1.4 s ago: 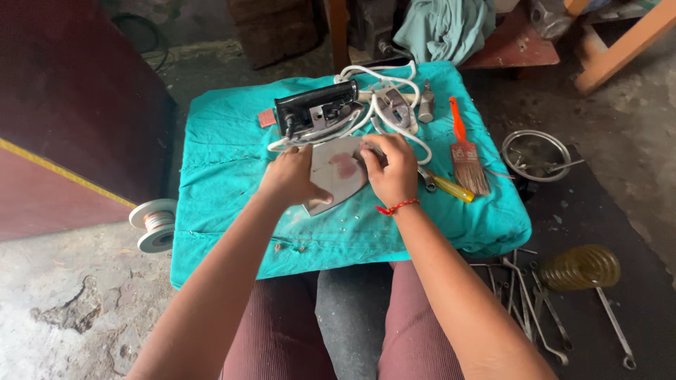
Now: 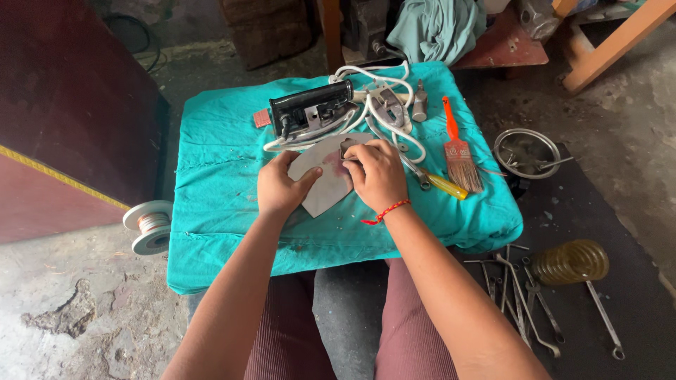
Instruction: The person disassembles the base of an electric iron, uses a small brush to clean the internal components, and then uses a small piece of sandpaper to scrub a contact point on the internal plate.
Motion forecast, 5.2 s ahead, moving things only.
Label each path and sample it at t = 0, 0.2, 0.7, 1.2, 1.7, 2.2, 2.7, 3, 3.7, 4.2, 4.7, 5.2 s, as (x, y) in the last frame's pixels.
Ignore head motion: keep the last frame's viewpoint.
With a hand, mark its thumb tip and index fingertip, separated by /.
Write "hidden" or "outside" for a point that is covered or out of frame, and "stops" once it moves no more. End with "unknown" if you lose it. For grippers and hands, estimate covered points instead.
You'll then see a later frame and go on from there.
small piece of sandpaper: (349, 151) (352, 155) (376, 137) (364, 145) (343, 152) (347, 152) (347, 156) (334, 164) (334, 165) (336, 161) stops
right hand: (346, 162)/(350, 158) (355, 155)/(360, 150) (374, 146)/(389, 138) (366, 150)/(370, 141) (355, 161)/(342, 150) (358, 164)/(344, 149) (345, 169)/(342, 155) (334, 184)/(332, 170) (333, 185)/(330, 162) (331, 188)/(327, 161) (329, 190)/(325, 161) (334, 184)/(330, 163)

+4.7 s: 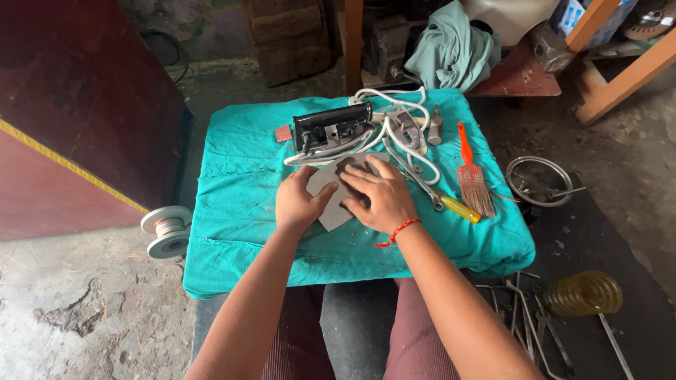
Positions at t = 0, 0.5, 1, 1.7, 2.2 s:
right hand: (343, 204)/(341, 176) (348, 198)/(345, 178) (353, 192)/(353, 183) (347, 199)/(347, 179) (350, 196)/(351, 175)

